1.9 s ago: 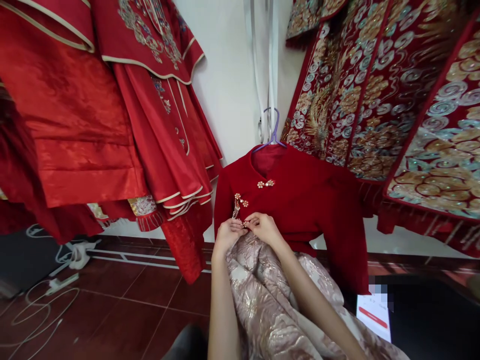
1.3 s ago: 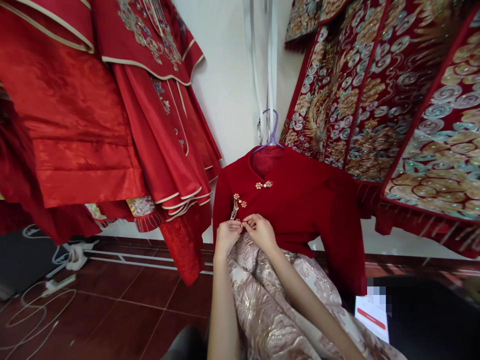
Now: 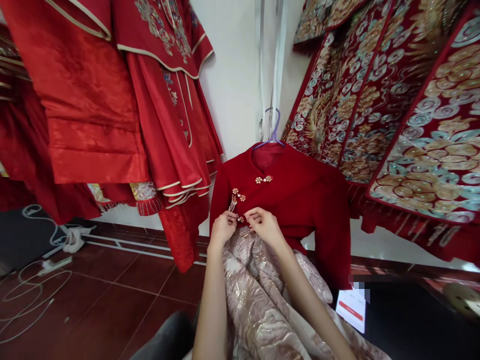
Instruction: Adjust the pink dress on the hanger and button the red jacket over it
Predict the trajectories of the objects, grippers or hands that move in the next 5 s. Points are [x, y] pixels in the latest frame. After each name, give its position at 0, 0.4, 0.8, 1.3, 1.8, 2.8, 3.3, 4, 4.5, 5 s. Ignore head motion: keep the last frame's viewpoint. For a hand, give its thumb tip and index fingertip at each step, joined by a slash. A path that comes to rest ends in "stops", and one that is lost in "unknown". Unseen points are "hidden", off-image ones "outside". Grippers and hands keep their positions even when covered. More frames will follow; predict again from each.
left hand: [235, 223]/[237, 218] [238, 226]/[240, 221] [237, 226]/[238, 221] [239, 225]/[239, 222] [241, 219]/[240, 218] [242, 227]/[237, 224] [243, 217]/[244, 219] [241, 196]/[240, 196] [243, 196]/[243, 196] [240, 193]/[235, 194]
right hand: [248, 216]/[245, 216] [254, 222]/[251, 217] [254, 222]/[249, 219] [250, 220]/[247, 218] [250, 217]/[248, 219] [247, 221]/[247, 223] [249, 219]/[249, 223] [262, 220]/[258, 228] stops

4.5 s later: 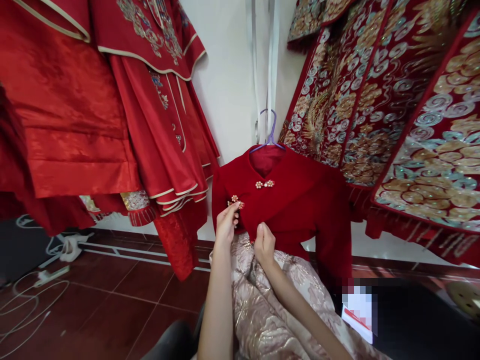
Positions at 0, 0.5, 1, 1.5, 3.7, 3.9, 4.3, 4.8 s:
red velvet jacket: [283, 201] [289, 207] [292, 203] [293, 200] [339, 237] [334, 245] [315, 249] [315, 249]
pink brocade dress: [269, 300] [269, 300] [269, 300] [269, 300] [269, 300] [269, 300] [269, 259] [269, 260]
left hand: [239, 204]/[240, 204] [237, 201]/[232, 201] [269, 187]/[267, 186] [269, 183]/[265, 183] [230, 218]/[228, 218] [224, 216]/[223, 210] [232, 163]/[233, 164] [222, 178]/[220, 188]

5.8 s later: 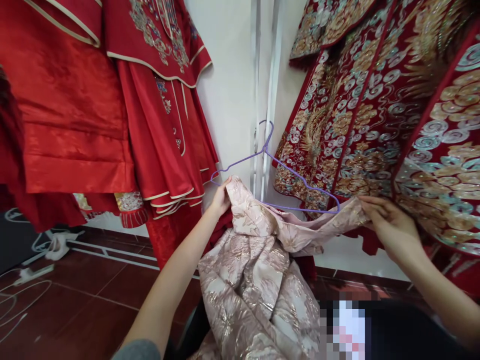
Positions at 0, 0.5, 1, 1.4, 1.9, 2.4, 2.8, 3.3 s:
right hand: [361, 206]/[360, 200] [345, 176]/[343, 168] [358, 193]/[360, 182] [318, 168]/[317, 161] [312, 175]/[308, 171] stops

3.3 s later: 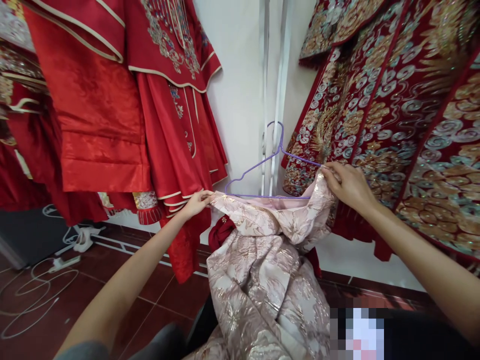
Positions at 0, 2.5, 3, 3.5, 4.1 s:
red velvet jacket: [221, 233] [332, 253] [301, 187] [301, 191] [302, 219]
pink brocade dress: [269, 274] [259, 285] stops
left hand: [218, 197]/[217, 197] [227, 195]/[226, 195] [225, 159]/[223, 160] [237, 177]/[232, 175] [263, 195]/[263, 189]

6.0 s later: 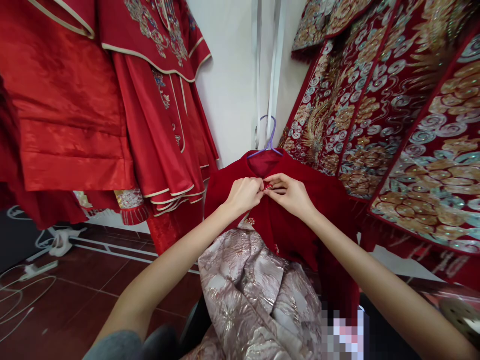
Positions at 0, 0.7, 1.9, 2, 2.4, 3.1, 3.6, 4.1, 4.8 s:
red velvet jacket: [289, 218] [287, 208] [282, 208] stops
left hand: [262, 192]/[264, 192] [253, 207]/[258, 209] [227, 208]/[223, 203] [230, 210]/[225, 203] [231, 212]/[228, 205] [232, 208]/[230, 204] [232, 209]/[231, 205] [222, 213]/[223, 211] [234, 206]/[232, 204]
right hand: [267, 192]/[265, 183] [260, 229]/[262, 213] [239, 223]/[238, 214] [239, 223]/[238, 214] [236, 211]/[234, 205] [238, 207]/[234, 203] [236, 204]/[234, 203] [266, 216]/[262, 214] [271, 222]/[265, 219]

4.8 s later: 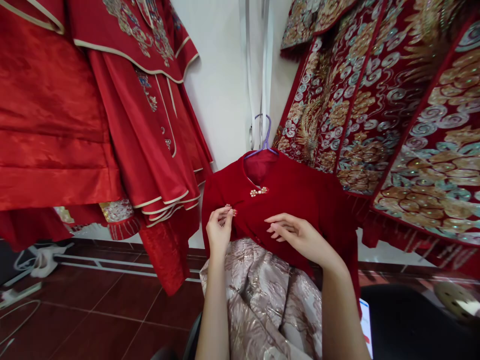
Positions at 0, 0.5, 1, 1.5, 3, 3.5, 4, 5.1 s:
left hand: [233, 211]/[231, 209] [234, 208]/[231, 208] [232, 210]/[230, 208] [225, 235]/[224, 227] [241, 246]/[240, 250] [236, 241]/[236, 235] stops
right hand: [274, 226]/[267, 223] [266, 250]/[262, 257] [267, 243]/[262, 243] [264, 240]/[260, 237] [239, 235]/[243, 233] [242, 234]/[246, 234] [243, 234]/[244, 233] [238, 235]/[238, 233]

